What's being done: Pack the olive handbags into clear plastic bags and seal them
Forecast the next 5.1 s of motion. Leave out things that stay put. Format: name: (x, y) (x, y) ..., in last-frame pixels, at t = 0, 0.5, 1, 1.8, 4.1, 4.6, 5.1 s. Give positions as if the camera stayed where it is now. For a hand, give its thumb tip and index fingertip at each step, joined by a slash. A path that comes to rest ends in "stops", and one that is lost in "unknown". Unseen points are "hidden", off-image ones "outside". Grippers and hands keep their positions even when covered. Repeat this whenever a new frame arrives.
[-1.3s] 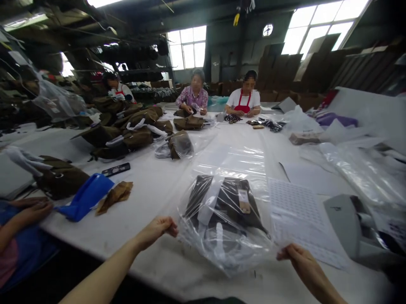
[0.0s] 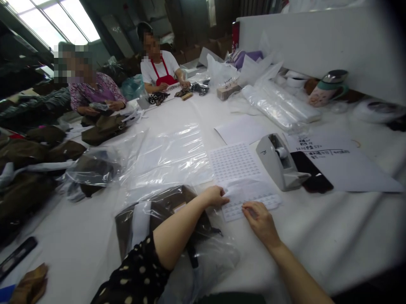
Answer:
olive handbag in clear plastic bag: (162, 230) (162, 230) (162, 230) (169, 236) hidden (167, 204) (162, 226)
small white sticker: hidden hidden (238, 208) (102, 241) hidden hidden hidden
left hand: (229, 202)/(224, 199) (233, 198)/(230, 195) (231, 201)/(225, 191) (90, 278)/(101, 262) unknown
right hand: (245, 209)/(243, 208) (234, 202)/(233, 198) (240, 210)/(240, 208) (105, 225)/(116, 234) unknown

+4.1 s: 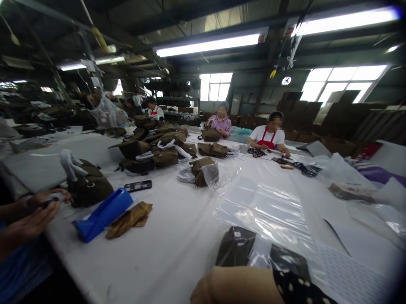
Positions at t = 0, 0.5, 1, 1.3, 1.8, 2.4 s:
olive handbag in clear plastic bag: hidden (286, 257) (302, 281) (296, 297) (280, 289) (271, 219)

